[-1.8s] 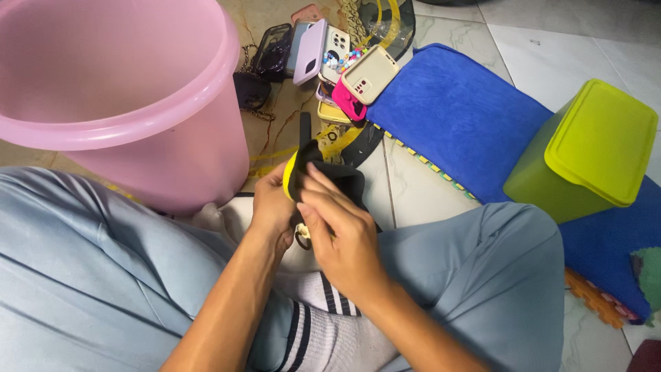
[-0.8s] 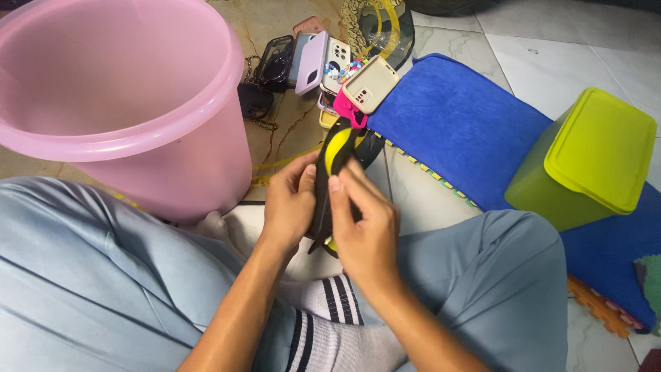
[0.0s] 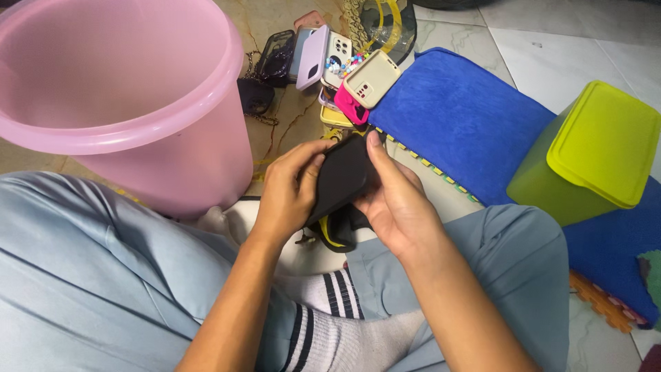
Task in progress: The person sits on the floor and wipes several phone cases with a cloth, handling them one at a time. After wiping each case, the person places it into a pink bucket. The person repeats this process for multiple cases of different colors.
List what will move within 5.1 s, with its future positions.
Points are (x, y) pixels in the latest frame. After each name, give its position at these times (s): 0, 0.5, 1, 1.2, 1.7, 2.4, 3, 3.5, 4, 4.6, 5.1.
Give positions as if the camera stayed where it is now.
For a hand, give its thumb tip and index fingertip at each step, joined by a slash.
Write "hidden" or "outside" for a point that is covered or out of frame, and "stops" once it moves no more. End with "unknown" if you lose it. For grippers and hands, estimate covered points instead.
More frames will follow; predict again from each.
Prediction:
black and magenta phone case with lettering: (339, 176) (321, 168) (316, 168) (301, 172) (299, 169) (308, 158) (322, 178) (325, 182) (323, 177) (315, 169) (314, 163)
dark gray and yellow cloth: (341, 222) (339, 214) (338, 179) (338, 175) (348, 178) (338, 207) (342, 206) (344, 203) (343, 195) (341, 216) (336, 220)
left hand: (324, 159)/(333, 148) (300, 173)/(300, 194) (312, 173)/(322, 175) (308, 182)/(322, 176) (302, 176)/(316, 180) (299, 161)/(313, 166) (310, 159)/(329, 160) (312, 159)/(333, 166) (309, 161)/(333, 168) (291, 159)/(321, 159) (290, 152)/(319, 151)
right hand: (380, 140)/(355, 143) (337, 148)/(345, 150) (323, 163)/(331, 160) (310, 198)/(312, 190) (314, 180)/(323, 179) (333, 161)/(335, 155) (324, 170)/(326, 155) (325, 144)/(327, 134) (323, 131)/(323, 121) (312, 147)/(312, 137) (317, 161)/(310, 148)

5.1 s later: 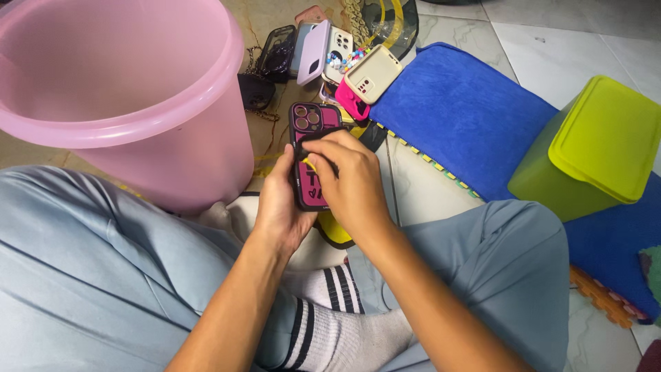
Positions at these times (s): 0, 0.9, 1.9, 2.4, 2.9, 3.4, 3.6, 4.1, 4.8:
black and magenta phone case with lettering: (313, 158) (307, 162) (292, 149) (295, 148) (301, 144) (297, 145) (297, 144) (297, 138) (303, 140)
dark gray and yellow cloth: (335, 215) (349, 185) (336, 174) (333, 175) (339, 169) (336, 168) (336, 170) (340, 177) (343, 182)
left hand: (288, 147)/(318, 147) (282, 158)/(308, 155) (271, 146)/(293, 148) (276, 146)/(296, 144) (286, 144)/(301, 140) (282, 148)/(297, 141) (278, 150)/(295, 142) (280, 150)/(292, 139) (302, 146)/(299, 147)
right hand: (315, 156)/(308, 143) (310, 205)/(298, 193) (307, 191)/(290, 178) (311, 208)/(292, 190) (317, 194)/(301, 168) (320, 200)/(296, 170) (315, 208)/(295, 180) (315, 201)/(302, 165) (330, 195)/(327, 175)

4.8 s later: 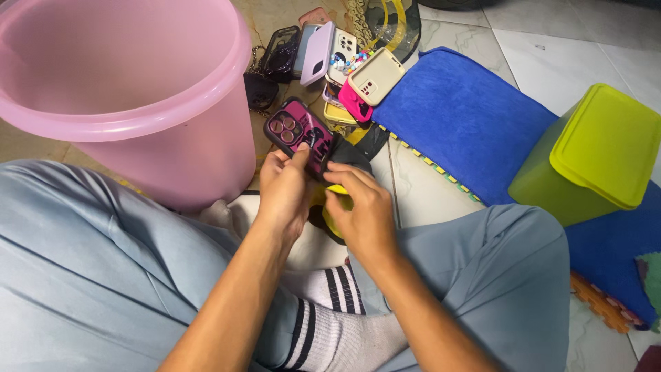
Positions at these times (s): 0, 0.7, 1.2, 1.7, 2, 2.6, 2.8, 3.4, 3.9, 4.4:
black and magenta phone case with lettering: (305, 138) (308, 175) (327, 186) (331, 173) (317, 159) (329, 163) (325, 165) (313, 149) (313, 143) (300, 136)
dark gray and yellow cloth: (344, 181) (350, 162) (353, 162) (359, 148) (344, 151) (357, 141) (349, 142) (343, 157) (345, 154) (341, 169)
left hand: (303, 144)/(300, 146) (294, 155)/(288, 151) (313, 178)/(320, 175) (317, 179)/(321, 166) (313, 174)/(317, 160) (315, 160)/(325, 155) (314, 164)/(325, 155) (303, 161)/(312, 148) (301, 159)/(307, 143) (297, 153)/(297, 135)
right hand: (331, 193)/(329, 174) (330, 201)/(324, 167) (353, 198)/(335, 169) (344, 166)/(343, 151) (327, 176)/(317, 163) (338, 156)/(331, 141) (331, 169)/(325, 157) (320, 183)/(313, 168) (315, 174)/(315, 153) (303, 198)/(301, 165)

